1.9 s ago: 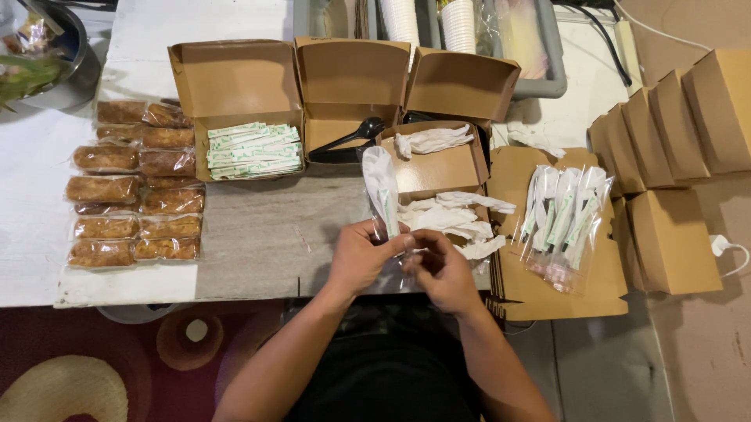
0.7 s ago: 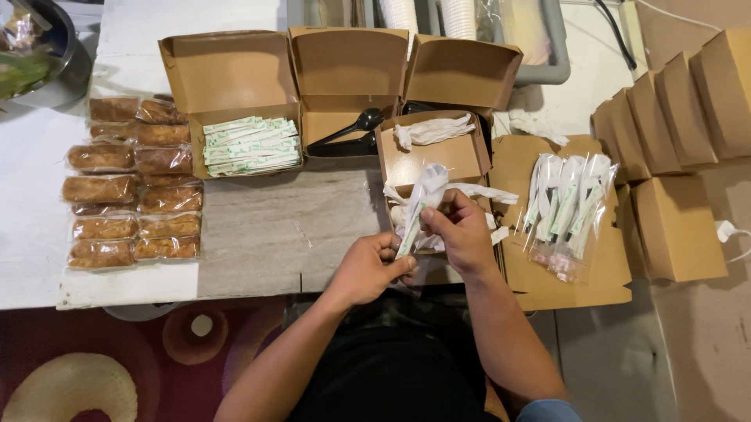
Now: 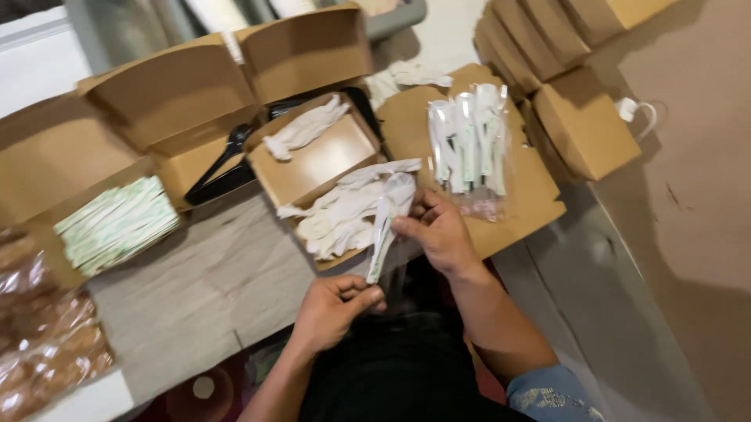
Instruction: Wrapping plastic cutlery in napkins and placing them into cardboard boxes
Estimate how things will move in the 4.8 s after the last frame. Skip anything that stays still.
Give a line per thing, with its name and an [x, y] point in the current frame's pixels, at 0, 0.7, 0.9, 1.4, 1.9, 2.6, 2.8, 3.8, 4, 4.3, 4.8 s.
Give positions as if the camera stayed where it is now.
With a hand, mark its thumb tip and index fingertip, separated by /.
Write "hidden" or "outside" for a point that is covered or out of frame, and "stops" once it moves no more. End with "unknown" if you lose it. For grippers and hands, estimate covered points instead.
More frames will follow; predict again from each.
clear plastic packet of napkin-wrapped cutlery: [387, 229] [512, 152] stops
white paper napkin: [381, 171] [381, 171] [381, 171] [381, 171] [381, 171] [381, 171] [381, 171] [353, 197] [345, 207] [339, 209] [324, 219]
left hand: [378, 292]/[379, 297] [390, 291]/[388, 282] [389, 287]/[388, 279] [391, 282]/[387, 273] [331, 258]/[314, 239] [362, 306]/[355, 255] [278, 290]/[240, 256] [332, 236]/[316, 211] [329, 237]/[315, 223] [275, 229]/[274, 221] [231, 222]/[232, 219]
right hand: [398, 222]/[400, 209] [525, 142]/[527, 131] [525, 152]/[538, 131] [546, 163]/[549, 165] [390, 228]/[363, 222] [364, 224]/[290, 228] [384, 224]/[386, 182] [365, 217]/[362, 214] [355, 236]/[351, 229] [355, 225]/[353, 221] [362, 221]/[364, 226]

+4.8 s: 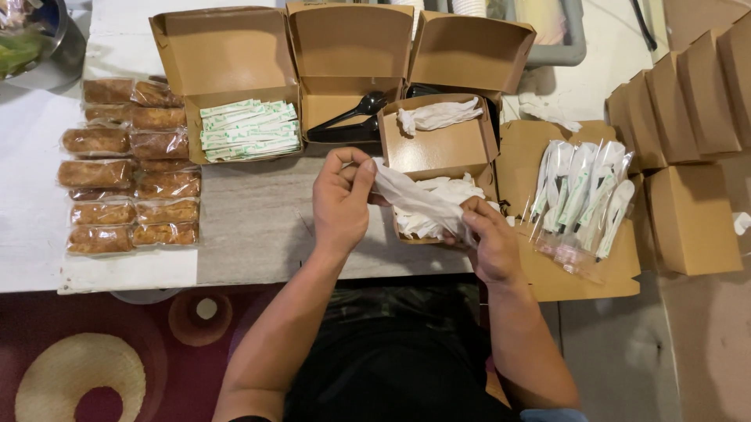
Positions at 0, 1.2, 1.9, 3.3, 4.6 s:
white paper napkin: [419, 199] [399, 220] [409, 215] [425, 203] [404, 223]
left hand: [370, 163]/[370, 161] [403, 184]/[382, 164] [388, 188]/[393, 187] [373, 219]/[375, 216] [379, 133]/[379, 127]
right hand: [467, 213]/[463, 219] [423, 217]/[423, 202] [434, 204]/[439, 192] [491, 175]/[494, 164] [408, 230]/[398, 221]

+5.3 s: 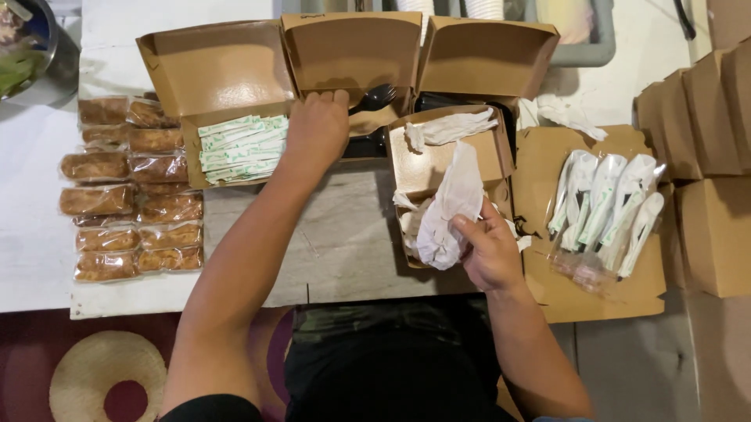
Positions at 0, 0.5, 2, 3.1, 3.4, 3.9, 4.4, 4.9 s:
white paper napkin: [452, 205] [461, 207] [475, 219] [451, 225] [451, 226] [434, 238] [440, 234] [428, 247]
black plastic spork: [359, 107] [433, 213] [456, 248] [444, 258] [450, 256] [438, 271] stops
left hand: [339, 114]/[341, 106] [416, 237]/[419, 218] [440, 269]/[442, 259] [442, 262]/[440, 254] [419, 228]/[405, 203] [428, 219]/[425, 207] [434, 240]/[439, 224] [427, 234]/[421, 209]
right hand: [459, 220]/[458, 188] [488, 211]/[469, 185] [465, 234]/[481, 195] [444, 258]/[441, 227] [446, 252]/[443, 226] [434, 264]/[436, 238] [430, 261]/[430, 246] [427, 271]/[425, 260]

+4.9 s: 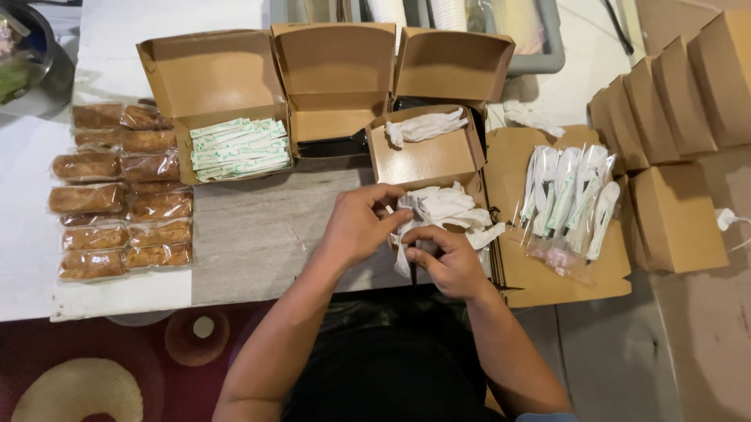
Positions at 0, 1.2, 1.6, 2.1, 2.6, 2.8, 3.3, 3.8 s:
black plastic spork: [412, 244] [418, 234] [419, 230] [414, 235] [411, 238] [411, 235] [414, 234] [408, 238]
right hand: [409, 254]/[406, 243] [412, 239]/[433, 205] [408, 240]/[427, 214] [424, 252]/[414, 222] [428, 227]/[436, 201] [432, 224]/[430, 214] [416, 232]/[416, 214] [419, 249]/[412, 222]

